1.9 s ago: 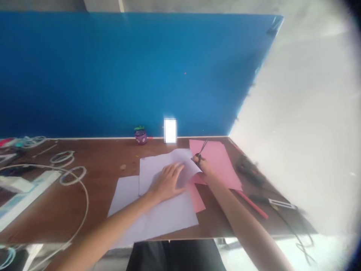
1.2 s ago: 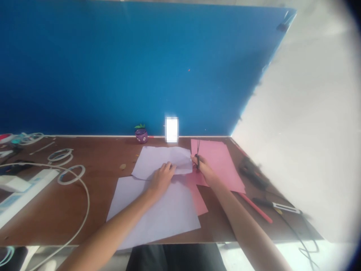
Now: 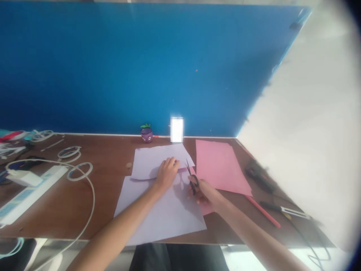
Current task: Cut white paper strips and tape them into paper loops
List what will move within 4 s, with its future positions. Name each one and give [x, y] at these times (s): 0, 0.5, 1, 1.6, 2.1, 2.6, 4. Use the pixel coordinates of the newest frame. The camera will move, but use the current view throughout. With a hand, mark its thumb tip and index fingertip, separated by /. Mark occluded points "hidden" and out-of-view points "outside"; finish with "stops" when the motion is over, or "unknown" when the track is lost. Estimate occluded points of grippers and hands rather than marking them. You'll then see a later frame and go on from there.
left hand: [173, 167]/[178, 166] [175, 167]/[178, 166] [179, 168]/[179, 166] [179, 170]/[182, 172] [182, 172]/[185, 172] [184, 173]/[187, 174] [186, 177]/[187, 180]

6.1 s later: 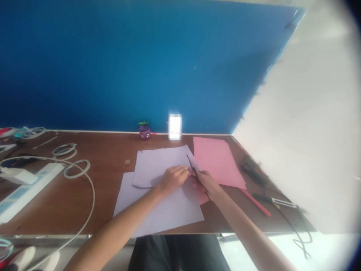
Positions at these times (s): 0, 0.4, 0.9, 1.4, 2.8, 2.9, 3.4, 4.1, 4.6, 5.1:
black-handled scissors: [193, 169] [195, 168] [196, 167] [197, 165] [197, 151] [196, 152] [196, 151] [190, 157] [191, 157] [198, 154]
white paper strip: hidden hidden hidden [197, 159] [204, 172] [204, 173] [202, 173] [186, 164] stops
left hand: [186, 173]/[186, 176] [187, 176]/[187, 179] [190, 181]/[190, 183] [192, 184]/[191, 185] [191, 181]/[187, 181] [190, 180]/[188, 181] [188, 175]/[187, 179] [186, 167]/[187, 169] [185, 166]/[182, 172] [184, 167]/[185, 169]
right hand: [191, 168]/[194, 180] [191, 168]/[194, 178] [193, 167]/[198, 177] [193, 164]/[200, 171] [199, 158]/[201, 152] [198, 159]/[200, 153] [197, 157]/[197, 153] [185, 163]/[187, 159] [186, 163]/[188, 159] [190, 159]/[193, 158]

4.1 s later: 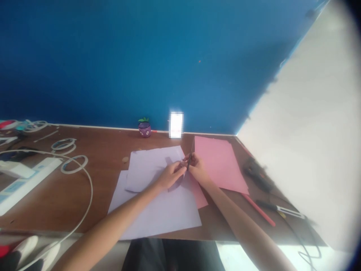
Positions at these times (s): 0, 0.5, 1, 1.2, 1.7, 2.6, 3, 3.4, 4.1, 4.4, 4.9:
black-handled scissors: [190, 158] [191, 158] [198, 155] [186, 163] [184, 165] [190, 159] [195, 157] [195, 157] [197, 156] [200, 151] [195, 155]
white paper strip: [186, 165] [183, 163] [184, 165] [180, 172] [180, 170] [181, 172] [183, 165] [184, 165] [184, 165] [185, 163] [182, 169]
left hand: [185, 168]/[186, 171] [184, 167]/[181, 173] [183, 168]/[184, 170] [182, 166]/[182, 171] [181, 163]/[180, 167] [184, 169]/[183, 159] [186, 172]/[186, 165] [186, 174]/[186, 166] [186, 171]/[186, 167] [186, 172]/[186, 169] [183, 165]/[183, 164]
right hand: [184, 164]/[187, 160] [185, 164]/[187, 159] [190, 160]/[193, 159] [189, 167]/[188, 165] [186, 170]/[183, 167] [184, 166]/[187, 160] [190, 159]/[193, 155] [190, 159]/[193, 154] [190, 159]/[193, 154] [192, 158]/[195, 153] [187, 162]/[191, 156]

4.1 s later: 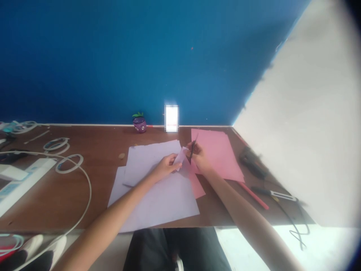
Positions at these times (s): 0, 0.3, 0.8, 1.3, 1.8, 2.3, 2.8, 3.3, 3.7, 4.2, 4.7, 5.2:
black-handled scissors: [193, 148] [196, 143] [191, 147] [184, 153] stops
white paper strip: [180, 157] [181, 155] [178, 161] [174, 169] [174, 169] [174, 170] [174, 171] [173, 171] [173, 172] [173, 172] stops
left hand: [182, 164]/[183, 160] [182, 164]/[182, 162] [179, 158]/[179, 157] [177, 156]/[177, 158] [177, 156]/[178, 158] [177, 157]/[175, 154] [176, 157]/[176, 155] [176, 156]/[174, 152] [174, 157]/[172, 153] [176, 159]/[175, 153] [177, 161]/[177, 154] [178, 161]/[179, 155]
right hand: [186, 152]/[189, 146] [188, 150]/[191, 145] [183, 154]/[187, 148] [177, 161]/[181, 153] [177, 162]/[180, 154] [177, 162]/[180, 154] [176, 164]/[179, 155] [177, 162]/[180, 155] [178, 161]/[180, 154] [178, 162]/[179, 155] [178, 164]/[181, 160] [179, 164]/[181, 159]

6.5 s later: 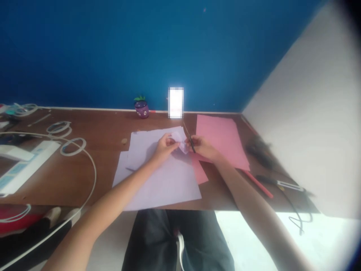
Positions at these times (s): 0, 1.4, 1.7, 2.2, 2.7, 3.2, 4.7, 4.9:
black-handled scissors: [190, 140] [182, 145] [183, 143] [185, 137] [188, 141] [186, 142] [185, 142] [183, 144]
white paper strip: [182, 145] [157, 125] [160, 130] [167, 132] [180, 139] [179, 144] [166, 127] [162, 124]
left hand: [180, 145]/[176, 138] [164, 133]/[166, 134] [166, 133]/[165, 134] [174, 139]/[173, 138] [179, 142]/[179, 146] [177, 141]/[172, 141] [171, 138]/[164, 124] [167, 135]/[158, 120]
right hand: [187, 150]/[186, 144] [186, 151]/[191, 153] [186, 149]/[192, 151] [183, 147]/[185, 145] [184, 147]/[187, 144] [182, 150]/[184, 148] [183, 149]/[184, 150] [183, 152]/[185, 154]

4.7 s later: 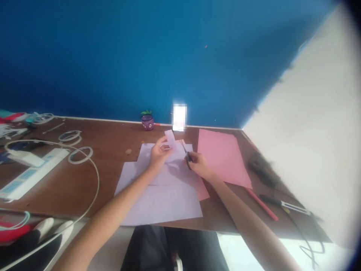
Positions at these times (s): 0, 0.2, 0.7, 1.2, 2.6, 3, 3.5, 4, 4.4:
black-handled scissors: [187, 154] [186, 157] [184, 162] stops
white paper strip: [170, 139] [166, 136] [164, 134] [163, 134] [165, 136] [165, 135] [166, 135] [166, 135] [169, 136]
left hand: [174, 149]/[168, 136] [171, 146]/[163, 132] [168, 144]/[159, 130] [166, 143]/[157, 130] [171, 146]/[162, 132] [170, 146]/[162, 132] [171, 146]/[162, 132] [172, 147]/[163, 132] [173, 149]/[165, 132]
right hand: [185, 162]/[187, 163] [185, 164]/[188, 167] [183, 170]/[185, 173] [184, 170]/[186, 172] [180, 168]/[183, 172] stops

